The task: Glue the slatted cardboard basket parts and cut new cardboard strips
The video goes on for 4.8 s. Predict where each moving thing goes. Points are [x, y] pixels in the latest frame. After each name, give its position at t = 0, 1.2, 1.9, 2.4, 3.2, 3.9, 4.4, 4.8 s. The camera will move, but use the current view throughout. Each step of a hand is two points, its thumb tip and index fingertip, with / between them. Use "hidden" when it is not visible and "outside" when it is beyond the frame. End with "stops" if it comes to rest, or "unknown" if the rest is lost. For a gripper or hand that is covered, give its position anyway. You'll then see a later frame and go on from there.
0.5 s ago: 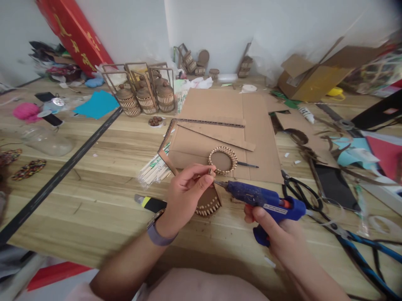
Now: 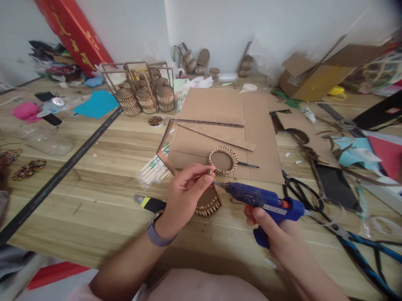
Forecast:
blue hot glue gun: [265, 203] [268, 195] [267, 197] [293, 194] [291, 214] stops
slatted cardboard basket with handle: [207, 201] [208, 203] [208, 203] [212, 202] [207, 183] [206, 182] [207, 182] [210, 181]
left hand: [213, 175]/[215, 169] [216, 177]/[215, 173] [216, 177]/[215, 171] [221, 176]/[219, 172] [240, 181]/[244, 177] [241, 182]/[245, 179] [241, 183]/[245, 179] [234, 182]/[237, 180]
right hand: [251, 203]/[246, 216] [254, 194]/[249, 207] [254, 197]/[252, 215] [277, 208]/[271, 202] unknown

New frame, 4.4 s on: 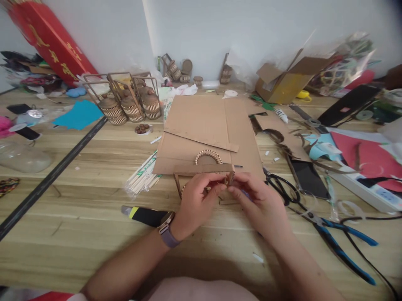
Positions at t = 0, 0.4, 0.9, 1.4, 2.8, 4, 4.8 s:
slatted cardboard basket with handle: [192, 186] [195, 184] [198, 192] [197, 191] [190, 189] stops
left hand: [223, 183]/[227, 179] [217, 182]/[219, 181] [212, 183]/[214, 182] [213, 184]/[216, 183] [220, 184]/[222, 181] [221, 183]/[223, 180] [222, 182]/[227, 180]
right hand: [230, 187]/[224, 178] [223, 189]/[222, 183] [215, 190]/[214, 187] [215, 192]/[213, 186] [219, 188]/[216, 183] stops

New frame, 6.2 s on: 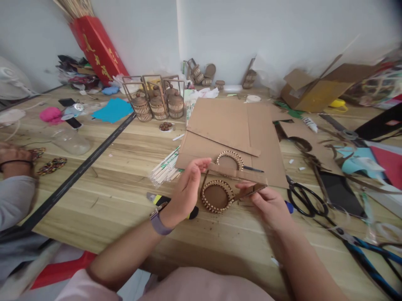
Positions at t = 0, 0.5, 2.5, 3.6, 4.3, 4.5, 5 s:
round slatted cardboard tray: [229, 162] [229, 162] [229, 162] [226, 160] [222, 179] [224, 180] [223, 185]
left hand: [196, 165]/[209, 162] [204, 156]/[209, 181] [192, 171]/[206, 165] [199, 167]/[216, 171] [223, 166]/[215, 170] [226, 170]/[217, 171] [210, 156]/[214, 161]
right hand: [246, 194]/[236, 189] [251, 195]/[240, 201] [283, 184]/[243, 174] [237, 170]/[234, 167] [240, 186]/[229, 180] [240, 166]/[226, 159] [224, 174]/[218, 176]

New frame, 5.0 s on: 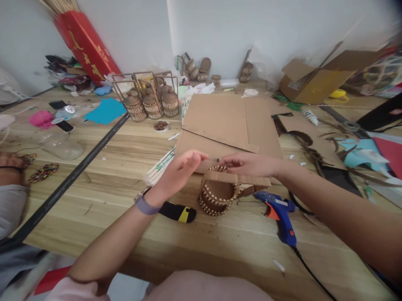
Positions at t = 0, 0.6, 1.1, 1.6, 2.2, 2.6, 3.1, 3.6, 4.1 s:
round slatted cardboard tray: [220, 186] [221, 195] [218, 196] [217, 198] [214, 198] stops
left hand: [204, 158]/[210, 162] [219, 198]/[225, 180] [217, 192]/[221, 181] [213, 180]/[219, 184] [202, 165]/[205, 186] [203, 164]/[202, 187] [200, 160]/[199, 171] [206, 167]/[190, 183] [205, 167]/[186, 184]
right hand: [221, 174]/[216, 176] [218, 181]/[211, 182] [218, 186]/[213, 185] [261, 167]/[241, 178] [257, 181]/[249, 197] [255, 178]/[255, 196] [251, 177]/[254, 195] [254, 178]/[238, 182] [245, 187]/[240, 199]

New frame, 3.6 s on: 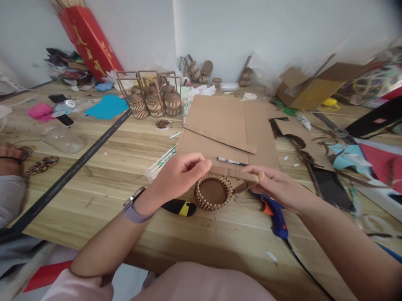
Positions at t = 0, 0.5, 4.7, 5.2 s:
slatted cardboard basket with handle: [213, 195] [213, 194] [161, 134] [161, 134]
round slatted cardboard tray: [214, 191] [213, 190] [159, 126] [159, 126]
large cardboard sheet: [228, 134] [228, 134] [247, 131] [268, 128]
black and white pen: [234, 162] [234, 162] [258, 150] [292, 148]
long cardboard strip: [220, 139] [220, 139] [233, 129] [258, 123]
left hand: [209, 161]/[194, 176] [209, 162]/[191, 176] [191, 148]/[189, 145] [211, 147]/[208, 143]
right hand: [252, 173]/[237, 179] [244, 182]/[238, 194] unknown

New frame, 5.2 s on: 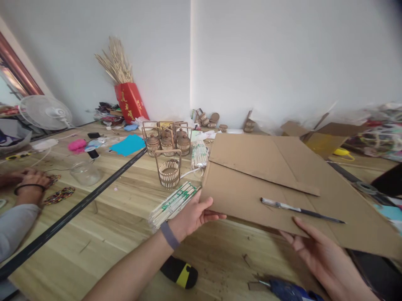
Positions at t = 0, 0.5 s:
left hand: [216, 196]/[214, 190] [181, 165]/[177, 162]

